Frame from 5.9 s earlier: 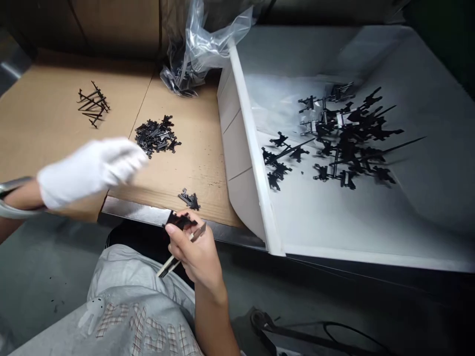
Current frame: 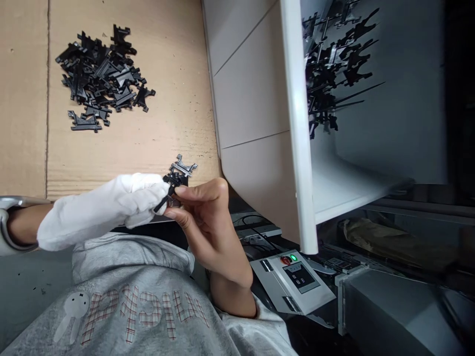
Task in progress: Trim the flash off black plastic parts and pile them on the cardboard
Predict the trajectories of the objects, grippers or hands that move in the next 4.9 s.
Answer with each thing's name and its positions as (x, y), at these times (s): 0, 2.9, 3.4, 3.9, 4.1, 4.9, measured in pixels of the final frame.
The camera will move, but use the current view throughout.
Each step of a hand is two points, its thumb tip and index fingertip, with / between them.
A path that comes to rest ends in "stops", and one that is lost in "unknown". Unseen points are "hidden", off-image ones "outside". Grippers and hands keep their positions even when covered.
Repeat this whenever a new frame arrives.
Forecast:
black plastic part: (169, 194) (171, 199) (172, 201) (173, 204) (172, 206) (161, 211)
trimming knife with pale handle: hidden (186, 230) hidden hidden hidden (168, 230)
right hand: (163, 210)/(171, 199) (173, 203)/(172, 198) (189, 223)/(199, 196) (174, 223)/(185, 199) (177, 213)/(182, 201) (151, 236)/(173, 208)

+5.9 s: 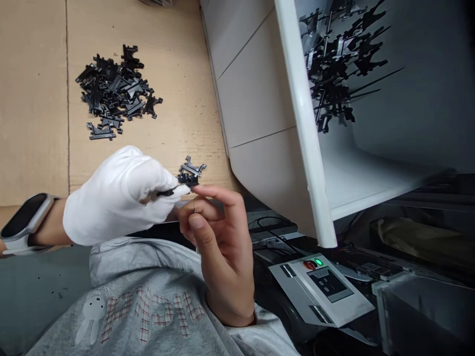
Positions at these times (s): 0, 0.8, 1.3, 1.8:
black plastic part: (168, 193) (169, 179) (183, 179) (184, 185)
trimming knife with pale handle: (194, 212) (196, 226) (188, 202) (194, 217)
left hand: (175, 184)/(158, 199) (182, 183)/(159, 188) unknown
right hand: (186, 214)/(193, 192) (193, 199)/(199, 181) (171, 210)/(197, 181) (183, 206)/(199, 179)

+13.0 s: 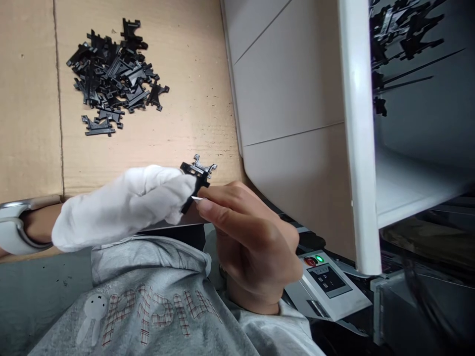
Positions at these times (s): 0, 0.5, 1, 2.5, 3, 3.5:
trimming knife with pale handle: hidden (209, 204) hidden hidden (196, 197) (211, 192)

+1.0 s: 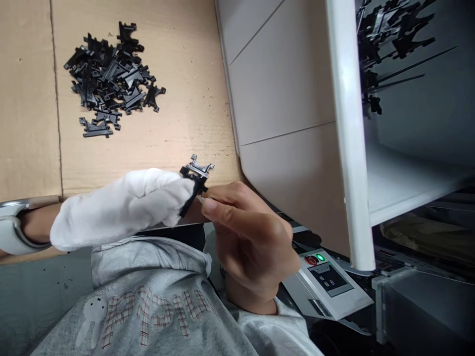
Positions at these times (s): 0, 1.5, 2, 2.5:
trimming knife with pale handle: hidden hidden (192, 196) (207, 191)
left hand: (192, 199)/(165, 214) (181, 193)/(163, 212) unknown

